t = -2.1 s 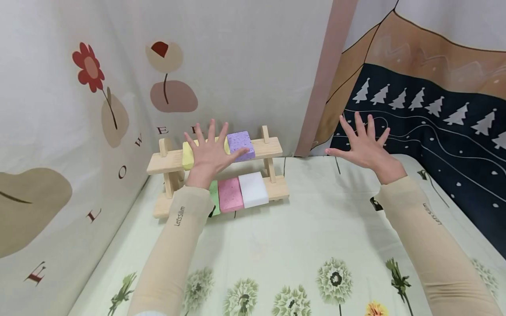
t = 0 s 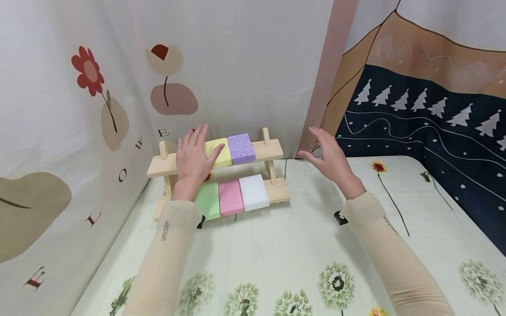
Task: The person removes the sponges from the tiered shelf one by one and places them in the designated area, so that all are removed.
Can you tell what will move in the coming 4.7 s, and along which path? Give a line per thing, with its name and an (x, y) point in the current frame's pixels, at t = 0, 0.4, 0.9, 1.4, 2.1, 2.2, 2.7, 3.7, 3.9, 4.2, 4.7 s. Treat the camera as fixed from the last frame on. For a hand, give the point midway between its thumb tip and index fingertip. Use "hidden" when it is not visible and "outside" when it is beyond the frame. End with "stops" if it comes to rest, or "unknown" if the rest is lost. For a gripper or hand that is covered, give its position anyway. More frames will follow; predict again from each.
left hand: (207, 135) (197, 139) unknown
right hand: (298, 141) (285, 146) (273, 151) (269, 155) (264, 156) (262, 154) (252, 149) (241, 152) stops

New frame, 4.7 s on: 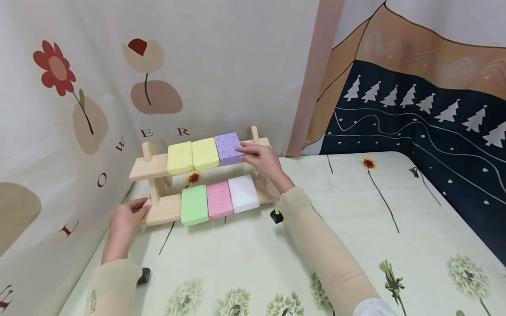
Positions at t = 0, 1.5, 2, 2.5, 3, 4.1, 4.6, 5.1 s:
purple sponge: (229, 147) (249, 138) (263, 137) (278, 139) (289, 144) (297, 161) (297, 171) (297, 172)
right hand: (231, 153) (256, 145) (272, 144) (286, 147) (295, 151) (302, 165) (303, 173) (303, 177)

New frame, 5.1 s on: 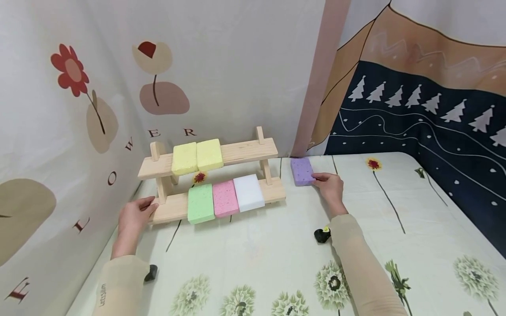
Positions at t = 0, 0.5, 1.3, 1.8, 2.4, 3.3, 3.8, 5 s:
right hand: (307, 177) (308, 177) (311, 174) (309, 169) (303, 167) (289, 163) (279, 161) (251, 156)

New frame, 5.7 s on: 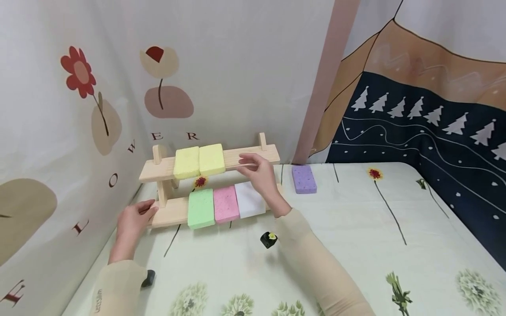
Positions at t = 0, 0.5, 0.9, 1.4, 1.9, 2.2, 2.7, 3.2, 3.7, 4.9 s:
yellow sponge: (212, 159) (212, 159) (212, 159) (212, 159) (212, 159) (213, 159) (216, 159) (222, 158) (229, 156) (242, 153)
right hand: (231, 162) (224, 163) (219, 164) (215, 162) (213, 162) (217, 162) (221, 162) (229, 162) (235, 160) (250, 159)

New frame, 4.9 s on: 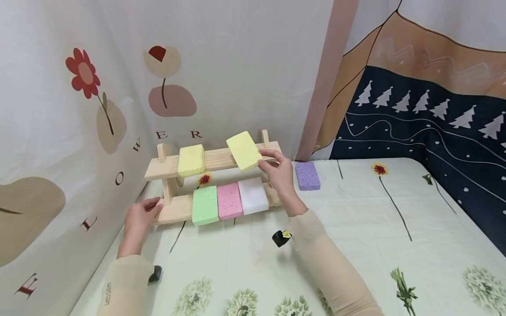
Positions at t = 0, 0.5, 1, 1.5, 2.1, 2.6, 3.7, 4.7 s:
yellow sponge: (244, 150) (251, 150) (262, 150) (272, 149) (284, 148) (294, 147) (313, 149) (326, 156)
right hand: (252, 156) (259, 157) (270, 157) (280, 156) (293, 156) (302, 156) (320, 158) (334, 164)

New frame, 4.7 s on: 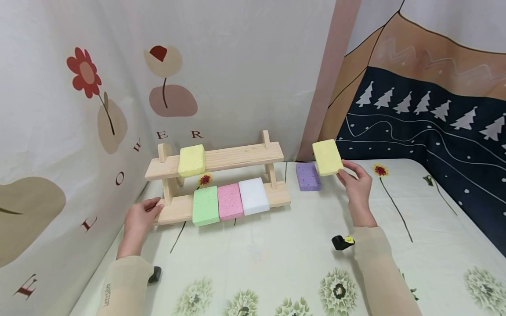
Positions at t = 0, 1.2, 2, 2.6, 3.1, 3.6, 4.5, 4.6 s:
yellow sponge: (327, 157) (331, 167) (330, 173) (329, 176) stops
right hand: (335, 165) (338, 174) (336, 179) (335, 181) (335, 182) (336, 184) (338, 184) (340, 183)

